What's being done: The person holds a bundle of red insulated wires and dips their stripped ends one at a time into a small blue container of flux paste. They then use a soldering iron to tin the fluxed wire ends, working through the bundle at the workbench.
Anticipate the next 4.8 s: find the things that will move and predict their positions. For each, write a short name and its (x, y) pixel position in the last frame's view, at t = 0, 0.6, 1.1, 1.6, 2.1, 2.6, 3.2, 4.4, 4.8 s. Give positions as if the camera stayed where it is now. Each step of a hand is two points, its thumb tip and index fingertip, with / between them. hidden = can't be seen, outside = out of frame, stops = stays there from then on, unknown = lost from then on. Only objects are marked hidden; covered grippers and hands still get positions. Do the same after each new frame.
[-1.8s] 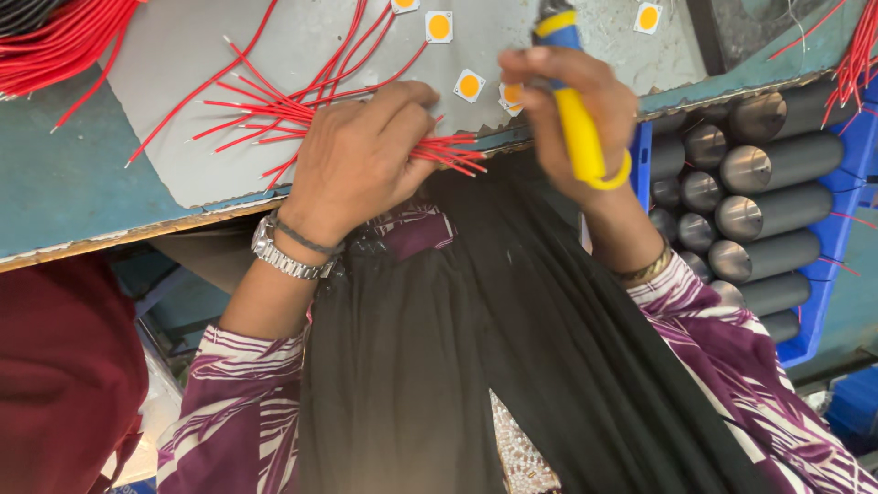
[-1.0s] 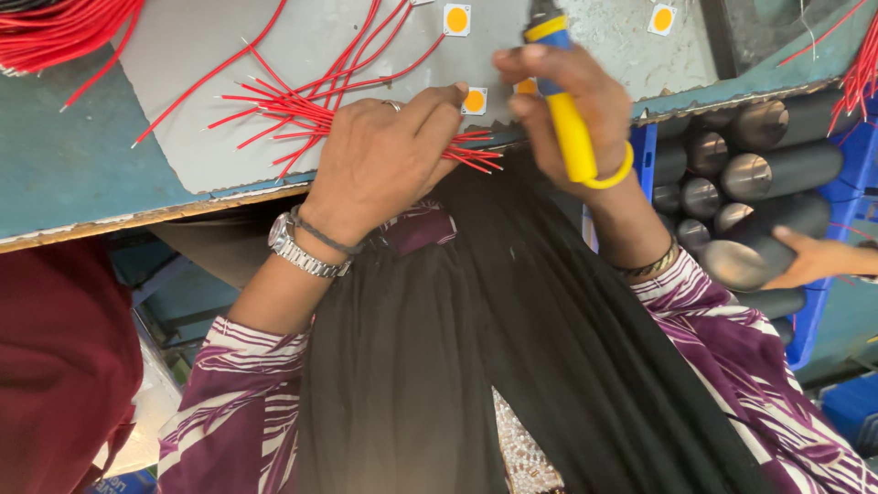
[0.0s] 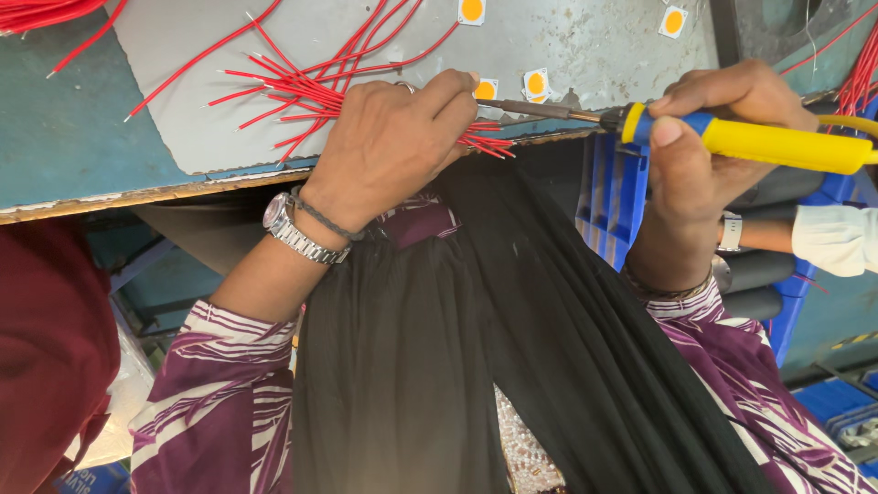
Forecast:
yellow and blue soldering iron: (693, 133) (674, 151) (673, 153) (670, 154) (680, 150) (662, 149) (728, 111) (615, 15) (578, 23)
small bundle of red wires: (370, 113) (372, 112) (373, 113) (367, 112) (365, 110) (365, 111) (363, 112) (360, 95) (361, 101)
square white and yellow LED chip: (484, 91) (483, 91) (480, 94) (478, 93) (476, 93) (478, 94) (477, 95) (452, 13) (456, 20)
square white and yellow LED chip: (535, 82) (535, 82) (535, 82) (535, 82) (535, 82) (535, 82) (535, 82) (535, 82) (531, 49)
left hand: (460, 150)/(458, 107) (464, 142)/(460, 103) (462, 142)/(457, 107) (458, 147)/(452, 112) (456, 150)/(454, 109) (456, 150)/(456, 110) (455, 151)/(450, 112) (422, 91)/(423, 76) (425, 106)/(433, 77)
right hand: (666, 120)/(678, 101) (632, 145)/(647, 119) (625, 142)/(641, 121) (625, 144)/(640, 125) (638, 140)/(650, 118) (618, 138)/(629, 120) (708, 126)/(739, 69) (544, 71)/(594, 16) (519, 72)/(552, 30)

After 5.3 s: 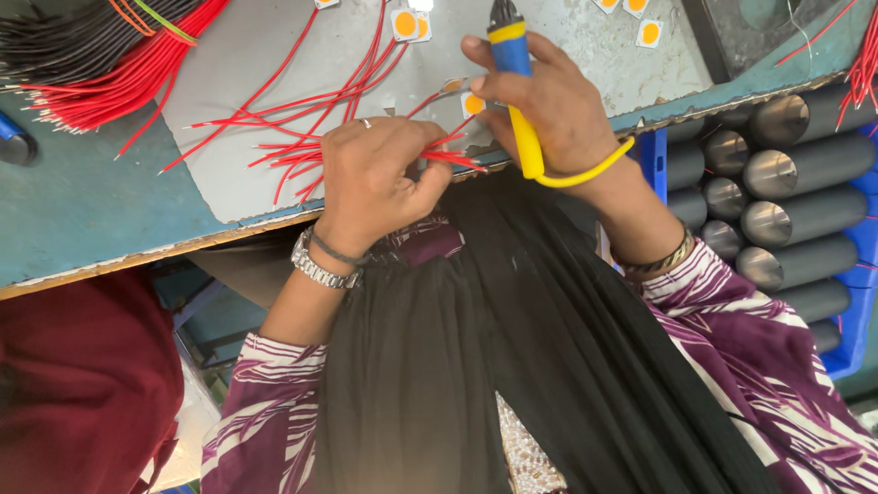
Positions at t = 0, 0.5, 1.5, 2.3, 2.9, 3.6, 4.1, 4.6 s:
yellow and blue soldering iron: (514, 75) (528, 104) (771, 147) (686, 158) (678, 154) (714, 137) (755, 78) (623, 68)
small bundle of red wires: (370, 151) (381, 162) (383, 159) (392, 153) (393, 152) (392, 152) (382, 128) (370, 128)
square white and yellow LED chip: (451, 86) (461, 91) (481, 101) (481, 101) (481, 101) (481, 101) (456, 76) (432, 53)
square white and yellow LED chip: (473, 104) (477, 118) (476, 121) (482, 119) (482, 119) (486, 119) (455, 41) (459, 58)
left hand: (441, 156)/(435, 140) (454, 167)/(441, 148) (462, 162)/(452, 137) (453, 145)/(458, 129) (453, 147)/(454, 136) (458, 149)/(455, 140) (438, 116)/(430, 96) (417, 112)/(409, 93)
right hand: (492, 112)/(487, 84) (483, 127)/(501, 107) (752, 174)/(781, 109) (644, 157)/(653, 128) (649, 146)/(658, 124) (686, 130)/(691, 107) (758, 110)/(768, 35) (555, 106)/(597, 71)

